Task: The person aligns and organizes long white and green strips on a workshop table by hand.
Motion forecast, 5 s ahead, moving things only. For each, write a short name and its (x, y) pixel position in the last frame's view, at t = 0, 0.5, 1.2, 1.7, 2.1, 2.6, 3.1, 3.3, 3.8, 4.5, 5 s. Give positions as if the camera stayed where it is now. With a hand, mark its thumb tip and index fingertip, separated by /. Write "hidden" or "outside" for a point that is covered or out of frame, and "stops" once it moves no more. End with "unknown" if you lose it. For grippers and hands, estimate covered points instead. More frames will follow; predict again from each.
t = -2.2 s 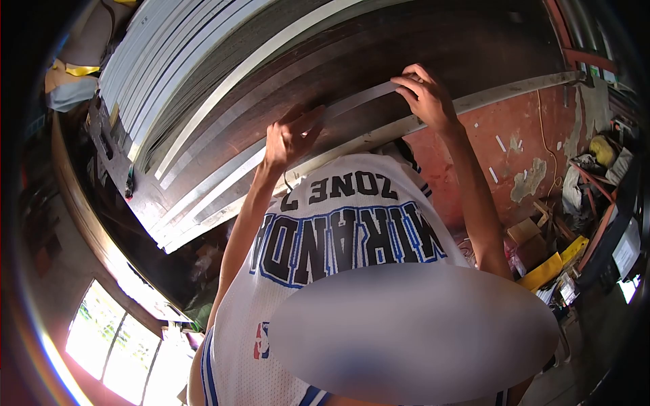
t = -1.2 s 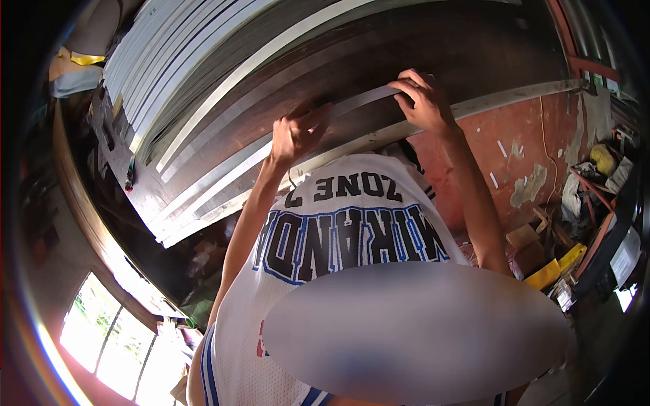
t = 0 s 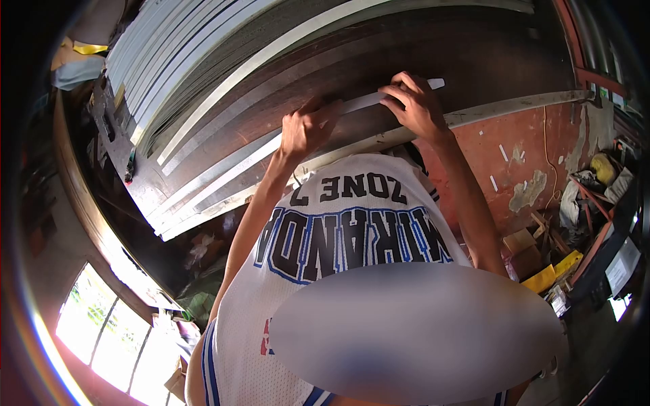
long white strip: (269, 148) (269, 148) (270, 145) (268, 149) (318, 116) (321, 116) (320, 117) (321, 117) (318, 116) (320, 117) (326, 115)
long gray-green strip: (223, 166) (222, 168) (226, 165) (223, 167) (217, 171) stops
left hand: (334, 116)/(341, 104) (333, 117)/(343, 106) (329, 114)/(337, 101) (338, 117)/(338, 99) (302, 131)/(305, 115) (309, 133)/(310, 117) (308, 133)/(309, 118) (308, 132)/(309, 118) (306, 128)/(309, 115) (308, 129)/(311, 116) (315, 126)/(318, 114)
right hand: (384, 102)/(382, 91) (375, 107)/(374, 96) (420, 97)/(431, 68) (384, 100)/(381, 85) (399, 97)/(393, 84) (396, 99)/(392, 89) (394, 102)/(389, 90) (394, 99)/(391, 91) (376, 106)/(375, 96) (360, 113)/(357, 100) (359, 114)/(359, 103)

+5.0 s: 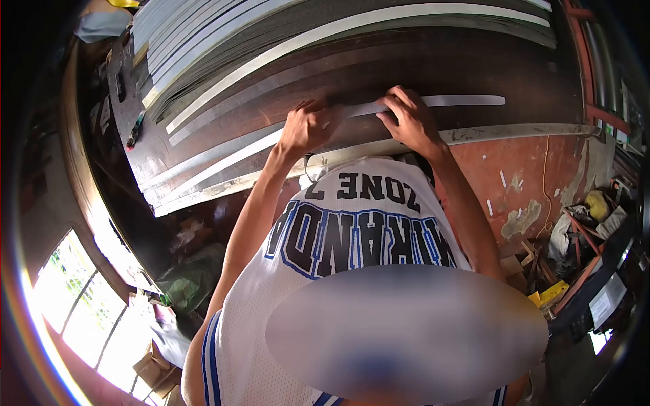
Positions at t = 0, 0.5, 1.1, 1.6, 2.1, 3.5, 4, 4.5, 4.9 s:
long white strip: (349, 111) (353, 112) (369, 108) (364, 112) (363, 115) (352, 117) (350, 118) (349, 118) (386, 109)
long gray-green strip: (225, 147) (226, 149) (240, 146) (240, 147) (233, 154) (223, 154) stops
left hand: (337, 120)/(342, 108) (344, 120)/(350, 108) (354, 118)/(360, 107) (355, 127)/(358, 101) (327, 133)/(331, 117) (327, 132)/(330, 115) (326, 133)/(329, 117) (327, 131)/(330, 116) (327, 127)/(333, 116)
right hand: (381, 115)/(383, 104) (370, 125)/(368, 109) (458, 111)/(470, 90) (403, 113)/(401, 102) (437, 110)/(435, 101) (391, 117)/(389, 107) (376, 121)/(374, 111) (366, 121)/(364, 113) (339, 147)/(334, 118)

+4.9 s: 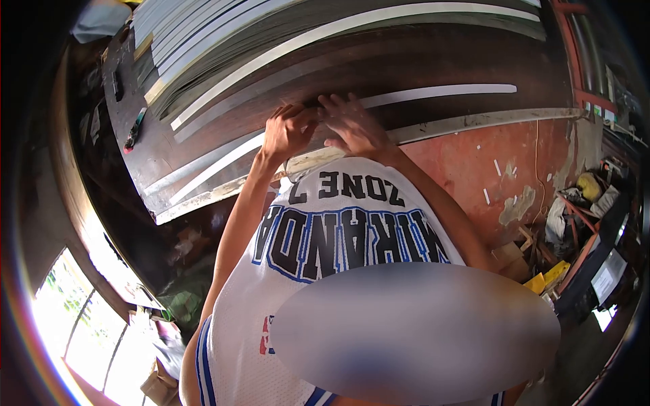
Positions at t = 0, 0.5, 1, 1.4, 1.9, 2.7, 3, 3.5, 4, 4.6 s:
long white strip: (370, 101) (362, 103) (360, 103) (370, 103) (361, 106) (354, 108) (349, 109) (392, 98) (389, 99) (386, 98)
long gray-green strip: (215, 154) (225, 149) (229, 147) (221, 153) stops
left hand: (314, 122)/(318, 111) (323, 119)/(327, 106) (342, 118)/(347, 98) (307, 129)/(310, 111) (307, 129)/(310, 113) (306, 128)/(312, 114) (305, 127)/(312, 114) (306, 126)/(312, 113) (306, 124)/(312, 112) (311, 121)/(320, 110)
right hand: (326, 142)/(320, 113) (410, 110)/(415, 85) (376, 108)/(372, 98) (397, 104)/(392, 94) (377, 110)/(374, 99) (365, 113)/(363, 104) (359, 114)/(359, 105) (346, 118)/(345, 108) (341, 117)/(340, 109) (327, 140)/(324, 110)

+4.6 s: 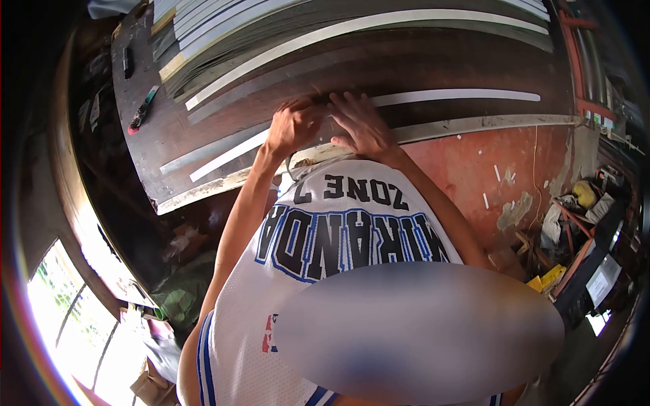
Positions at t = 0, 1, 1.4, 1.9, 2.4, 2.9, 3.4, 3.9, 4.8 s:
long white strip: (394, 98) (434, 97) (428, 98) (426, 98) (421, 97) (416, 99) (409, 98) (406, 97) (428, 96)
left hand: (317, 118)/(328, 107) (313, 133)/(313, 111) (299, 133)/(302, 115) (298, 131)/(303, 114) (301, 132)/(305, 117) (300, 128)/(308, 114) (303, 127)/(309, 113) (305, 123)/(311, 109) (320, 123)/(326, 109)
right hand: (332, 139)/(331, 107) (388, 109)/(385, 98) (381, 111)/(377, 99) (379, 109)/(379, 99) (374, 112)/(371, 103) (366, 113)/(365, 104) (354, 114)/(354, 106) (349, 116)/(347, 106) (437, 101)/(449, 83)

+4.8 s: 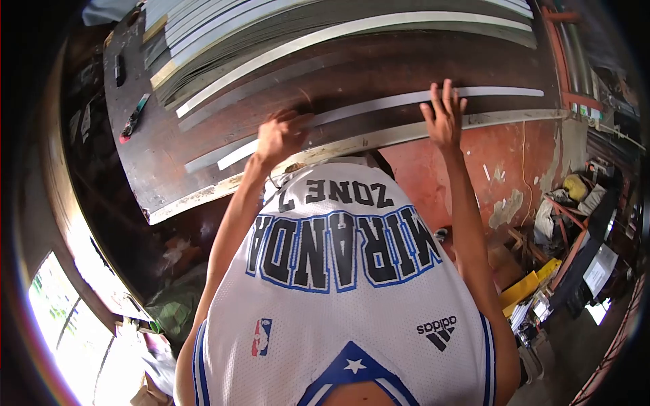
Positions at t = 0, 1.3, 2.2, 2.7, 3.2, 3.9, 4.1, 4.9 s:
long white strip: (412, 98) (399, 100) (398, 101) (396, 102) (393, 101) (390, 102) (391, 102) (402, 103)
long gray-green strip: (218, 154) (208, 158) (202, 158) (203, 160) (203, 159) (205, 159) (205, 158) (223, 153)
left hand: (306, 130)/(311, 116) (271, 137)/(273, 122) (263, 139)/(266, 127) (264, 141)/(266, 127) (266, 142)/(266, 130) (267, 140)/(269, 129) (268, 138)/(271, 129) (291, 136)/(295, 124)
right hand: (421, 104)/(432, 84) (335, 121)/(330, 108) (335, 121)/(330, 109) (331, 122)/(328, 110) (329, 122)/(326, 113) (319, 126)/(317, 115) (315, 124)/(313, 116) (333, 125)/(331, 116)

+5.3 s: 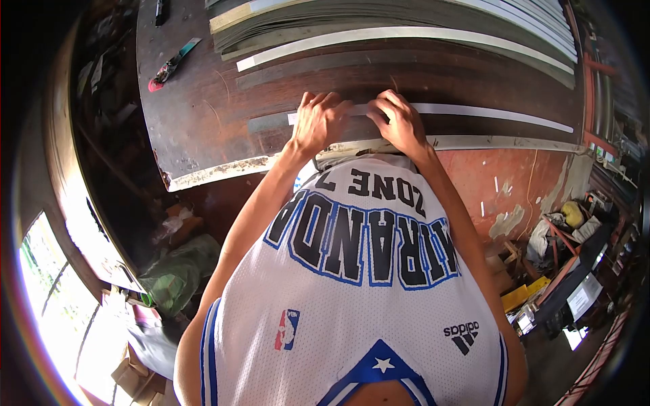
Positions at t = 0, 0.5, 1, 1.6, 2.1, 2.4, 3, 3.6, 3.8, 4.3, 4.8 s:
long white strip: (453, 110) (454, 110) (451, 110) (444, 109) (441, 110) stops
long gray-green strip: (267, 123) (258, 124) (257, 124) (257, 123) (253, 125) (251, 126) hidden hidden hidden (242, 125) (242, 127)
left hand: (344, 116)/(352, 102) (313, 123)/(318, 109) (311, 123)/(317, 110) (309, 122)/(318, 108) (306, 122)/(313, 111) (302, 124)/(310, 112) (288, 125)/(291, 114) (288, 123)/(292, 111) (287, 121)/(291, 110) (286, 116)/(286, 106) (287, 114)/(284, 107)
right hand: (371, 114)/(373, 107) (369, 116)/(369, 105) (359, 114)/(359, 104) (347, 116)/(347, 108) (340, 116)/(339, 107) (326, 121)/(324, 113) (324, 118)/(322, 111) (327, 118)/(324, 110) (328, 118)/(325, 110) (328, 119)/(317, 108) (325, 117)/(316, 108)

